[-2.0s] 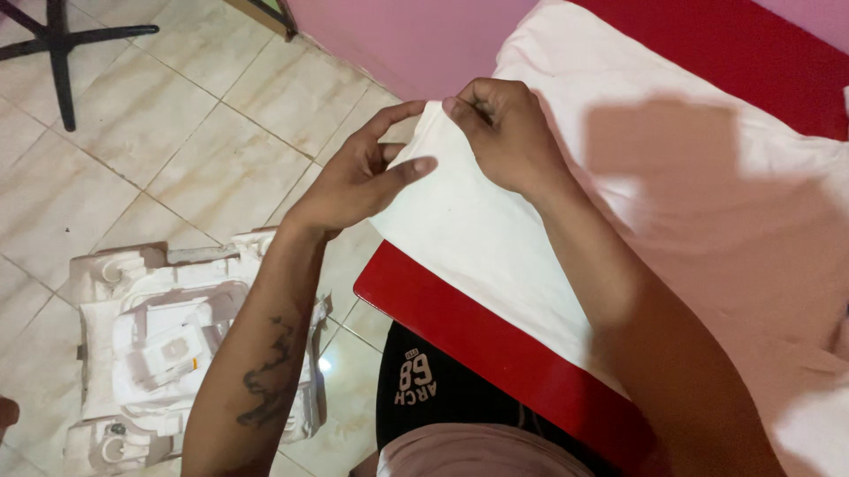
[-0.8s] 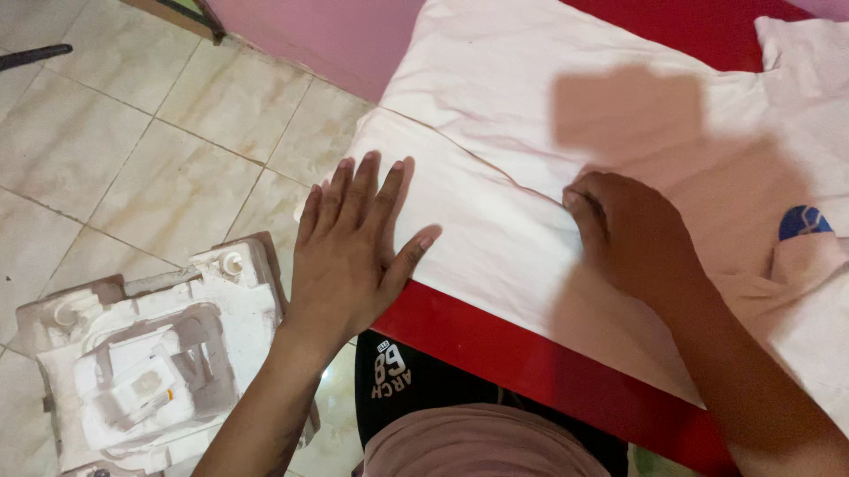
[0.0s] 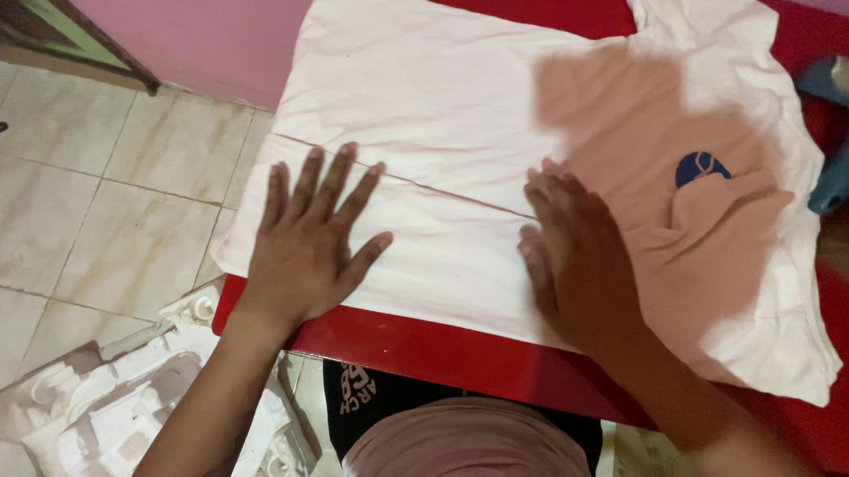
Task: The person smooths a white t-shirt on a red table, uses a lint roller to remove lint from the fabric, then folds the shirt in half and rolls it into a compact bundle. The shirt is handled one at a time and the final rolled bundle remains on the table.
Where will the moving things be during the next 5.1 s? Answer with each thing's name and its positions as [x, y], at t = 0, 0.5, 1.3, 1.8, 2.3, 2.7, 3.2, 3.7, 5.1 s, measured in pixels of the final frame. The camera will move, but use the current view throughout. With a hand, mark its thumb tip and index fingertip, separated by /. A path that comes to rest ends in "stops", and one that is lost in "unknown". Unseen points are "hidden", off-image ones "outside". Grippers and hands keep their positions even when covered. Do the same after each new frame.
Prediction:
white t-shirt with blue logo: [531, 186] [521, 184] [516, 179] [489, 168] [536, 171] stops
blue-handled lint roller: [834, 126] [834, 126] outside outside outside outside outside outside [711, 304]
left hand: [388, 238]/[374, 166] [570, 310]/[596, 250] [756, 211]/[750, 190] [735, 188]/[766, 146] [745, 380]/[797, 333] [751, 327]/[803, 307] [763, 334]/[820, 292] [696, 349]/[745, 294] [621, 230]/[621, 219]
right hand: [520, 245]/[528, 195] [655, 323]/[696, 253] outside outside outside outside outside outside [733, 298]/[766, 321]

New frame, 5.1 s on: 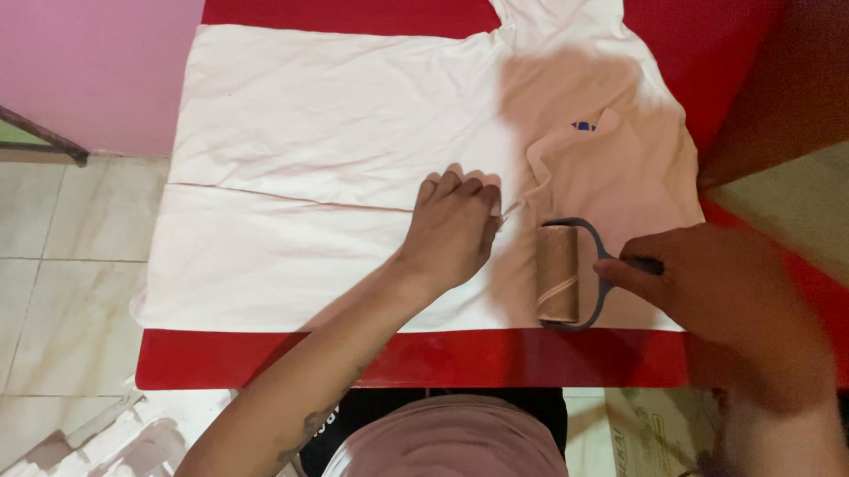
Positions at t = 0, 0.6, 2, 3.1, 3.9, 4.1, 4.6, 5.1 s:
white t-shirt with blue logo: [431, 172] [431, 172] [431, 172] [431, 172] [431, 172] [431, 172] [366, 221] [166, 276]
blue-handled lint roller: [584, 272] [561, 269] [475, 253] [521, 270] [314, 293] [343, 300] [151, 301] [108, 300]
left hand: [492, 217]/[491, 206] [495, 209]/[478, 175] [428, 295]/[419, 232] [412, 367]/[410, 305] [223, 212]/[228, 203] [200, 202]/[203, 206] [62, 246]/[57, 232] [15, 254]/[17, 260]
right hand: [594, 264]/[632, 278] [578, 261]/[613, 269] [500, 249]/[527, 258] [539, 266]/[571, 277] [331, 307]/[366, 292] [352, 315]/[400, 304] [170, 315]/[222, 289] [153, 325]/[158, 292]

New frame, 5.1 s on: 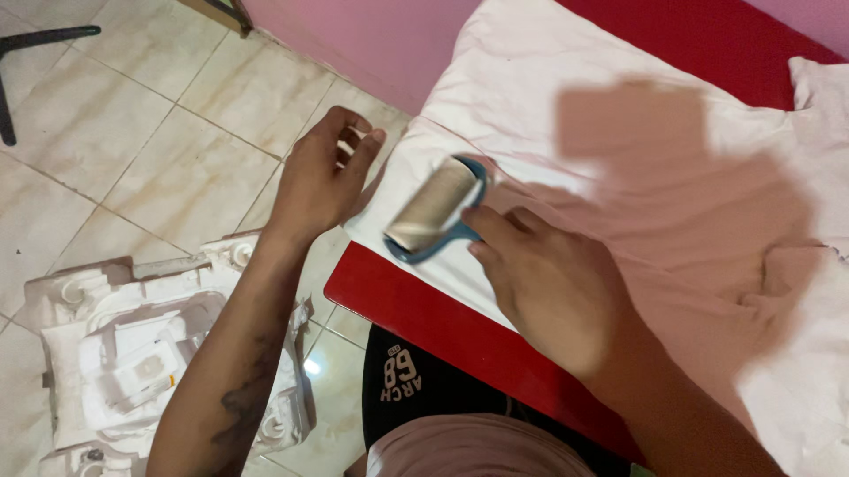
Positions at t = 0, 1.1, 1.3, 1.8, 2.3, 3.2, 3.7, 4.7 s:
blue-handled lint roller: [443, 212] [483, 247] [417, 201] [430, 209] [444, 207] [531, 228] [632, 279] [762, 334]
left hand: [379, 137]/[362, 139] [352, 185]/[366, 147] [382, 163]/[399, 127] [380, 160]/[401, 133] [412, 150]/[437, 141] [437, 181]/[434, 139] [465, 203]/[461, 139] [704, 317]/[712, 252]
right hand: [478, 252]/[475, 223] [517, 281]/[506, 250] [445, 243]/[437, 212] [468, 251]/[459, 212] [475, 247]/[470, 209] [556, 241]/[549, 215] [698, 307]/[689, 282] [835, 377]/[814, 339]

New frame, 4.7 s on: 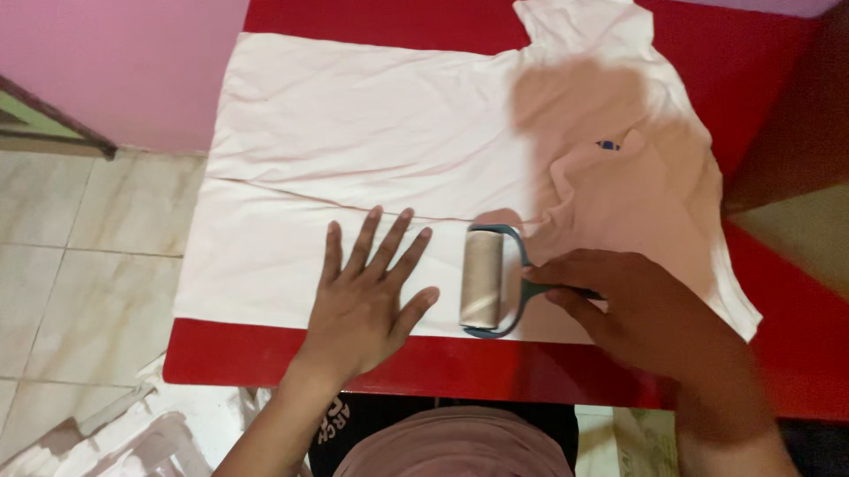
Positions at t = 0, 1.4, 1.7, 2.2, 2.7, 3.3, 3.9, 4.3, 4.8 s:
white t-shirt with blue logo: [458, 192] [469, 194] [464, 192] [467, 206] [478, 218] [477, 220] [483, 215] [494, 202] [500, 205]
blue-handled lint roller: [501, 281] outside stops
left hand: [434, 292]/[424, 231] [678, 193]/[700, 187] [595, 243]/[594, 230] [522, 329]/[536, 324] [584, 213]/[579, 196] [570, 190]/[558, 201] [574, 201]/[585, 197] [645, 345]/[677, 304] [615, 313]/[634, 258]
right hand: [547, 298]/[530, 270] [736, 349]/[744, 340] [746, 342]/[760, 330] [736, 347]/[744, 334] [683, 318]/[699, 275] [605, 329]/[633, 265] [739, 364]/[759, 324] [779, 357]/[789, 341] [778, 358]/[785, 326]

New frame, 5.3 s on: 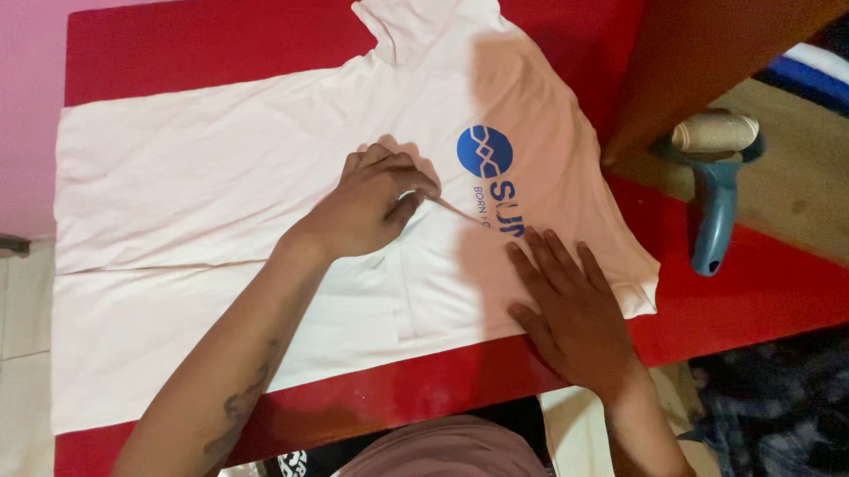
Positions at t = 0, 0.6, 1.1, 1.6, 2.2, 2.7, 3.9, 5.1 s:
blue-handled lint roller: [715, 164] [715, 164] [708, 159] [639, 256] [450, 200] [445, 197] [599, 267] [497, 261]
left hand: [411, 207]/[430, 203] [447, 273]/[459, 210] [460, 284]/[447, 202] [409, 179]/[425, 170] [407, 159]/[413, 158] [397, 210]/[410, 175] [453, 340]/[462, 219] [405, 242]/[414, 202]
right hand: [517, 306]/[517, 245] [516, 308]/[524, 242] [678, 203]/[757, 166] [675, 324]/[689, 279] [485, 251]/[470, 202] [480, 237]/[465, 194] [635, 283]/[634, 247] [522, 256]/[512, 230]

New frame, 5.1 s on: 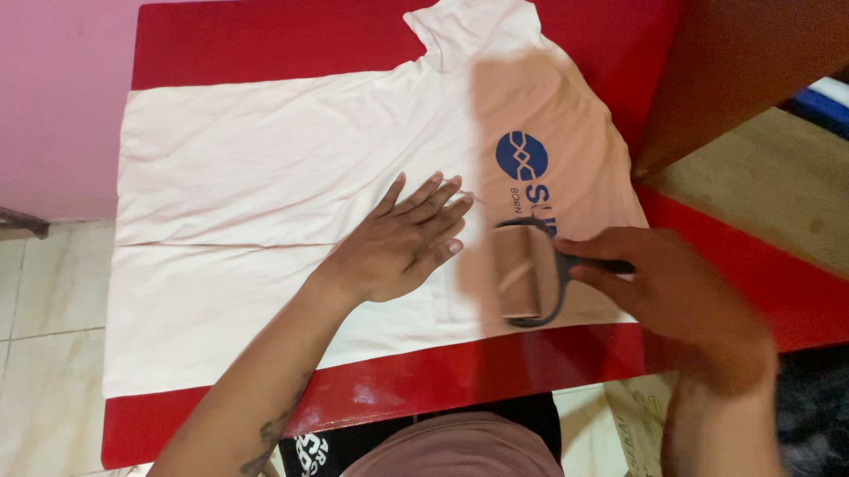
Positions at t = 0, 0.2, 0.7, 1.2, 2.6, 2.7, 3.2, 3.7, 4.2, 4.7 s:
white t-shirt with blue logo: [391, 205] [391, 205] [391, 205] [391, 205] [391, 205] [391, 205] [391, 205] [391, 205] [391, 205] [396, 245]
blue-handled lint roller: [539, 273] [592, 278] [492, 281] [484, 280] [471, 243] [470, 240] [566, 210] outside outside outside
left hand: [455, 246]/[465, 209] [417, 220]/[423, 220] [423, 244]/[421, 241] [433, 243]/[433, 240] [271, 340]/[208, 275] [275, 346]/[222, 285] [469, 314]/[461, 236] [695, 302]/[717, 243] [552, 138]/[543, 109] [534, 47]/outside
right hand: [570, 270]/[560, 244] [630, 283]/[623, 251] [530, 281]/[520, 249] [528, 279]/[516, 247] [518, 267]/[529, 241] [514, 271]/[526, 236] [596, 250]/[615, 221] [801, 277]/outside [767, 222]/[824, 195] [614, 164]/[629, 124]

